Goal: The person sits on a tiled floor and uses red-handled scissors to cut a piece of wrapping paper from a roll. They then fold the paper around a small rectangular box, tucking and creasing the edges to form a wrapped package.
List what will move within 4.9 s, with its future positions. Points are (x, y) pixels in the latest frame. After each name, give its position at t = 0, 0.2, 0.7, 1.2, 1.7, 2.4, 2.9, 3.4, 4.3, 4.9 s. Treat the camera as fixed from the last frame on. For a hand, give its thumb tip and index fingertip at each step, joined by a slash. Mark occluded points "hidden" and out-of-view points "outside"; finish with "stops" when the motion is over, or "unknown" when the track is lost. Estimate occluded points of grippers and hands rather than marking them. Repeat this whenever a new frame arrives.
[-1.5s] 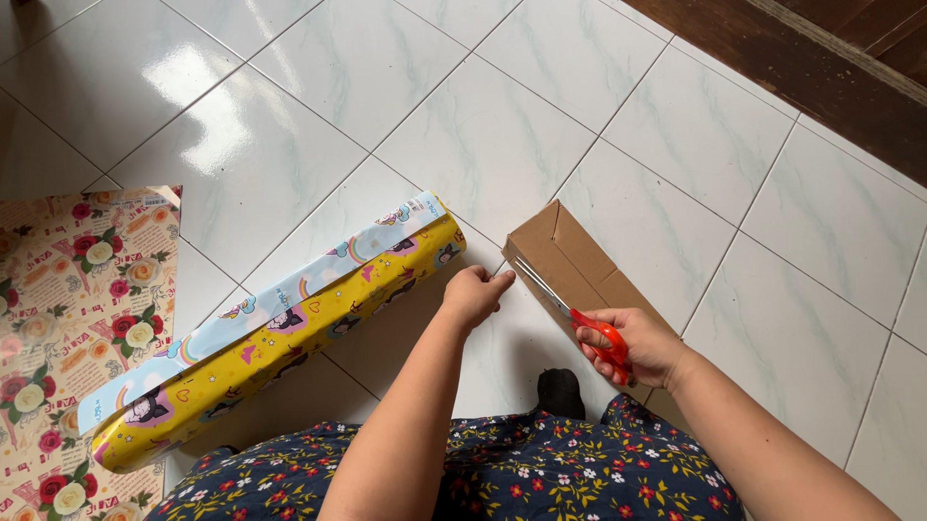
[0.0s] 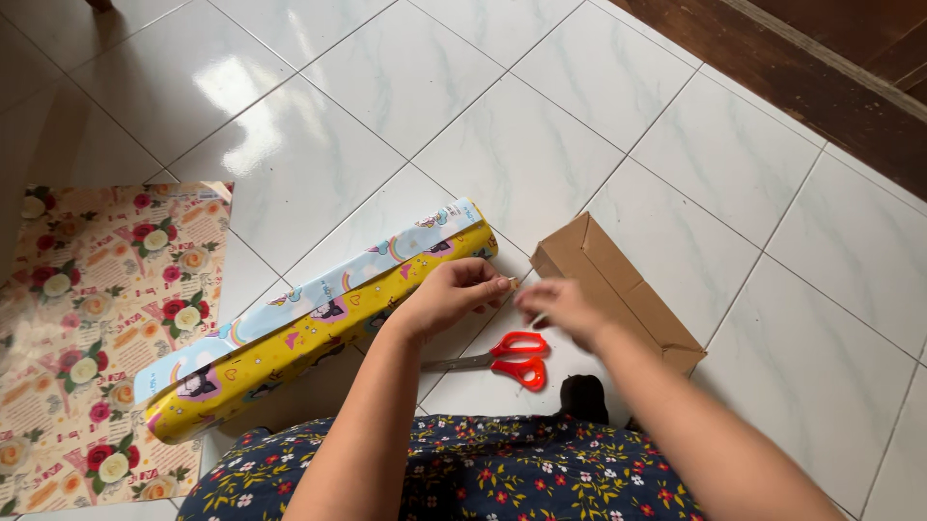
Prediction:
red-handled scissors: (495, 360) (495, 360) (495, 360) (495, 360) (495, 360) (495, 360) (495, 360) (505, 360) (602, 321) (593, 317)
left hand: (507, 283)/(500, 292) (508, 281)/(501, 288) (518, 278)/(509, 288) (538, 276)/(518, 287) (534, 274)/(514, 287) (533, 276)/(516, 288) (534, 274)/(520, 288) (535, 268)/(518, 278) (535, 270)/(517, 290) (534, 273)/(514, 294)
right hand: (524, 303)/(516, 306) (551, 268)/(538, 277) (550, 264)/(548, 268) (566, 254)/(571, 256) (558, 255)/(565, 257) (556, 258)/(582, 236) (552, 347)/(551, 328) (515, 370)/(502, 334) (604, 331)/(594, 330) (595, 327)/(585, 325)

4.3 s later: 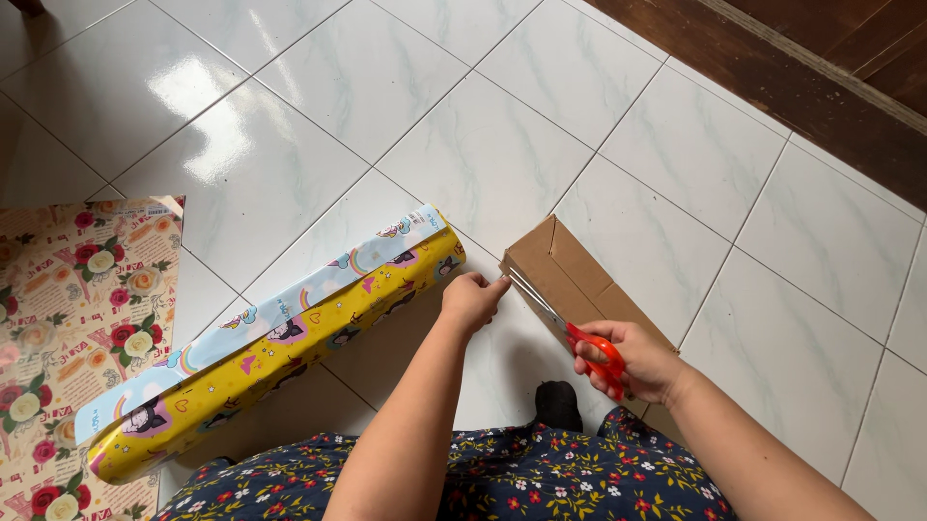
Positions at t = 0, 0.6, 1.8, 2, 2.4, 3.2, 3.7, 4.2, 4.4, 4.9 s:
red-handled scissors: (575, 334) (566, 329) (471, 370) (480, 369) stops
left hand: (509, 280)/(491, 301) (508, 283)/(489, 305) (457, 294)/(459, 300) (463, 303)/(464, 308) (470, 306)/(468, 310) (495, 285)/(477, 302) stops
right hand: (578, 341)/(569, 340) (570, 338)/(560, 334) (484, 368)/(485, 359) (489, 308)/(483, 323) (498, 288)/(489, 302) (524, 264)/(526, 267) (526, 256)/(532, 261) (522, 258)/(532, 260) (521, 259)/(533, 260) (526, 258)/(548, 240)

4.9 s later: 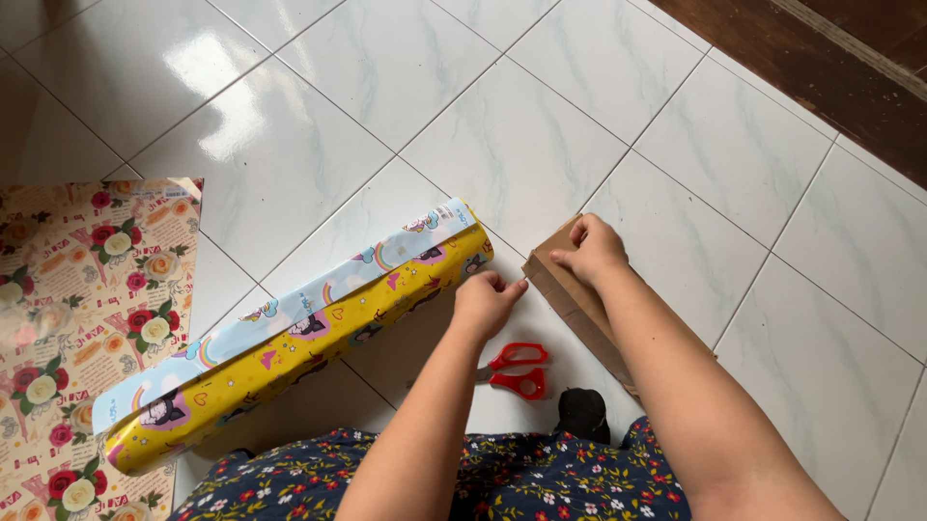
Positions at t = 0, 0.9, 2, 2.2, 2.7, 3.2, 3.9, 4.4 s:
red-handled scissors: (503, 370) (520, 382) (600, 328) (597, 326) (593, 324) (590, 324) (504, 367) (504, 372)
small roll of clear tape: hidden hidden hidden hidden hidden hidden (477, 303) (497, 308)
left hand: (526, 284)/(504, 299) (521, 282)/(505, 297) (521, 283)/(504, 299) (519, 285)/(503, 301) (520, 285)/(504, 302) (519, 286)/(504, 302) (477, 303)/(472, 310) (491, 306)/(490, 312)
right hand: (553, 258)/(578, 241) (549, 402)/(526, 368) (603, 337)/(596, 331) (598, 338)/(592, 332) (594, 340)/(587, 326) (591, 342)/(586, 323) (517, 373)/(518, 357) (537, 289)/(515, 303)

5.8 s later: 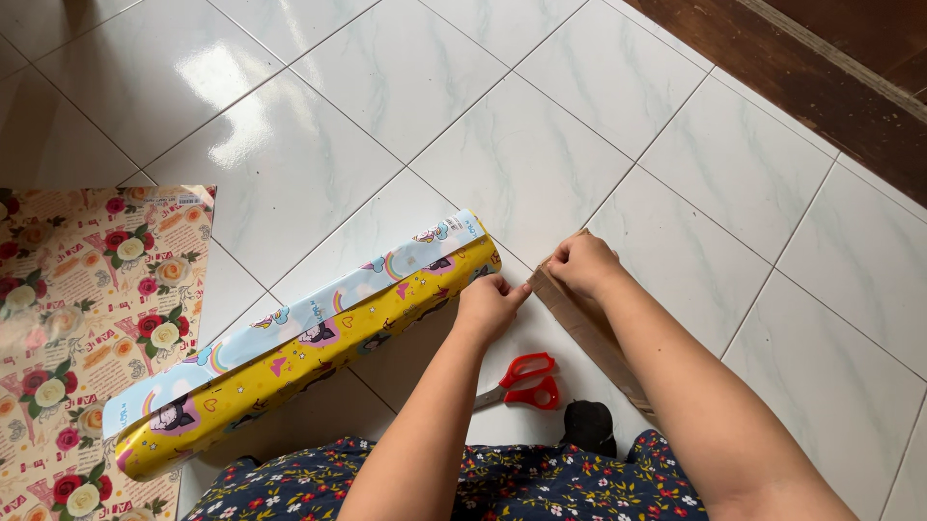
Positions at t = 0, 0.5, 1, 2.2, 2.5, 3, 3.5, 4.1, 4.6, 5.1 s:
red-handled scissors: (514, 385) (514, 385) (514, 385) (616, 360) (596, 341) (589, 336) (592, 344) (730, 453) (748, 481) (748, 481)
small roll of clear tape: hidden hidden hidden hidden hidden hidden hidden (503, 367) (752, 437) (798, 463)
left hand: (529, 288)/(509, 305) (528, 287)/(510, 305) (527, 289)/(508, 307) (523, 289)/(504, 308) (523, 289)/(502, 308) (522, 292)/(502, 309) (511, 304)/(499, 317) (491, 360)/(501, 358) (746, 449)/(737, 442) (826, 491)/(786, 462)
right hand: (553, 266)/(560, 269) (549, 268)/(559, 271) (548, 270)/(572, 250) (627, 366)/(608, 368) (598, 346)/(590, 354) (585, 345)/(581, 351) (587, 367)/(578, 336) (713, 465)/(748, 440) (751, 461)/(751, 435) (765, 473)/(781, 455)

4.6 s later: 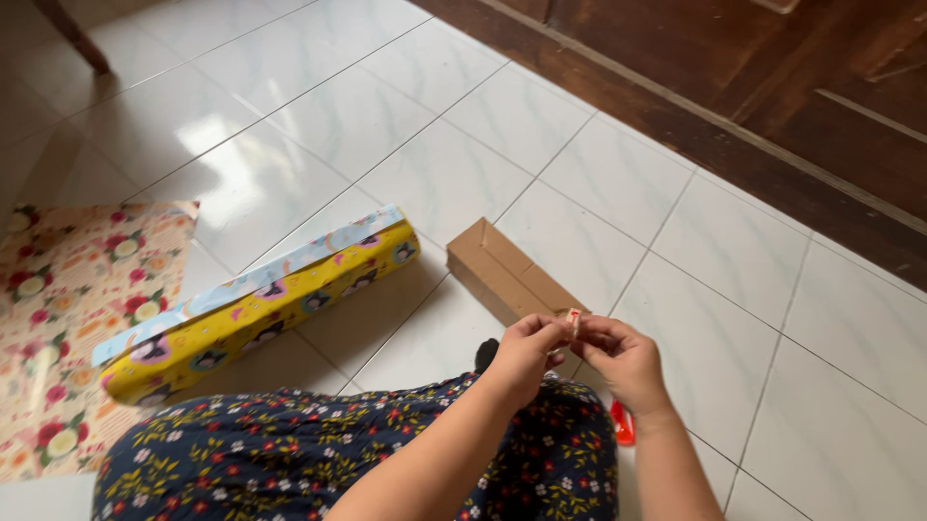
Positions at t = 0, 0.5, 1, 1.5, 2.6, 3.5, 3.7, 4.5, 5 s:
brown cardboard box: (517, 284) (517, 284) (517, 284) (517, 284) (517, 284) (472, 243) (464, 233) stops
long package in yellow and blue wrapping paper: (259, 307) (259, 307) (259, 307) (259, 307) (263, 312) (265, 313) (268, 326) stops
left hand: (564, 327)/(563, 328) (592, 325)/(579, 322) (571, 444)/(561, 410) (531, 502)/(531, 462) (280, 327)/(272, 290) (286, 333)/(278, 284) (281, 351)/(280, 294) (283, 347)/(284, 291) (292, 347)/(287, 290)
right hand: (579, 344)/(578, 326) (584, 346)/(590, 328) (582, 393)/(603, 386) (544, 364)/(566, 290) (524, 260)/(529, 242) (504, 310)/(519, 248) (498, 298)/(509, 241) (481, 276)/(483, 278) (497, 267)/(501, 268)

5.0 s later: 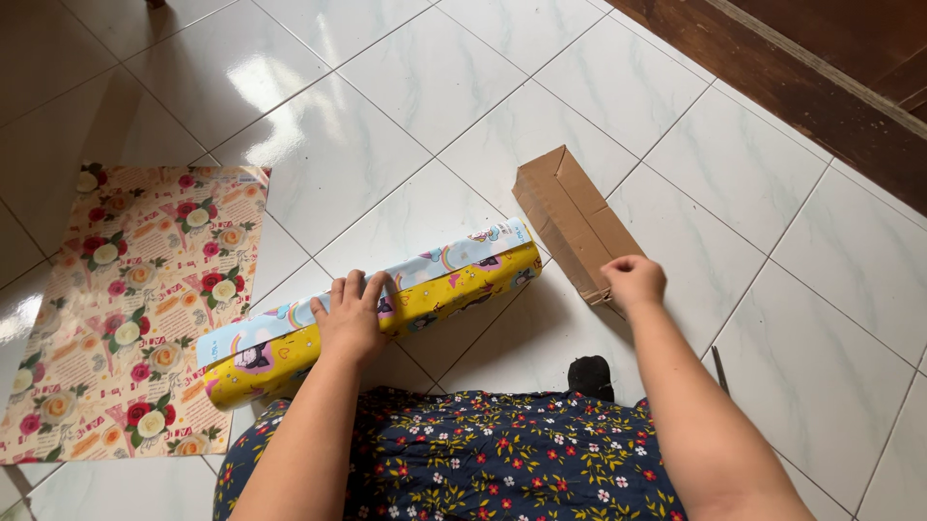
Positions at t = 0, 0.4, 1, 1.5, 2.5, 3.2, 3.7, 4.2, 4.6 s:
long package in yellow and blue wrapping paper: (369, 313) (388, 309) (387, 305) (373, 307) (371, 310) (369, 311) (377, 310) (375, 307) (385, 305)
left hand: (383, 338)/(384, 275) (281, 305)/(241, 286) (247, 339)/(233, 341) (307, 333)/(312, 312) (301, 365)/(303, 339) (299, 364)/(301, 339) (297, 364)/(300, 341) (299, 366)/(300, 343) (297, 363)/(294, 347)
right hand: (606, 271)/(610, 273) (455, 289)/(450, 278) (312, 375)/(316, 352) (331, 342)/(346, 324) (308, 326)/(309, 321) (308, 332)/(307, 329) (320, 332)/(321, 331) (347, 341)/(306, 311) (370, 365)/(330, 329)

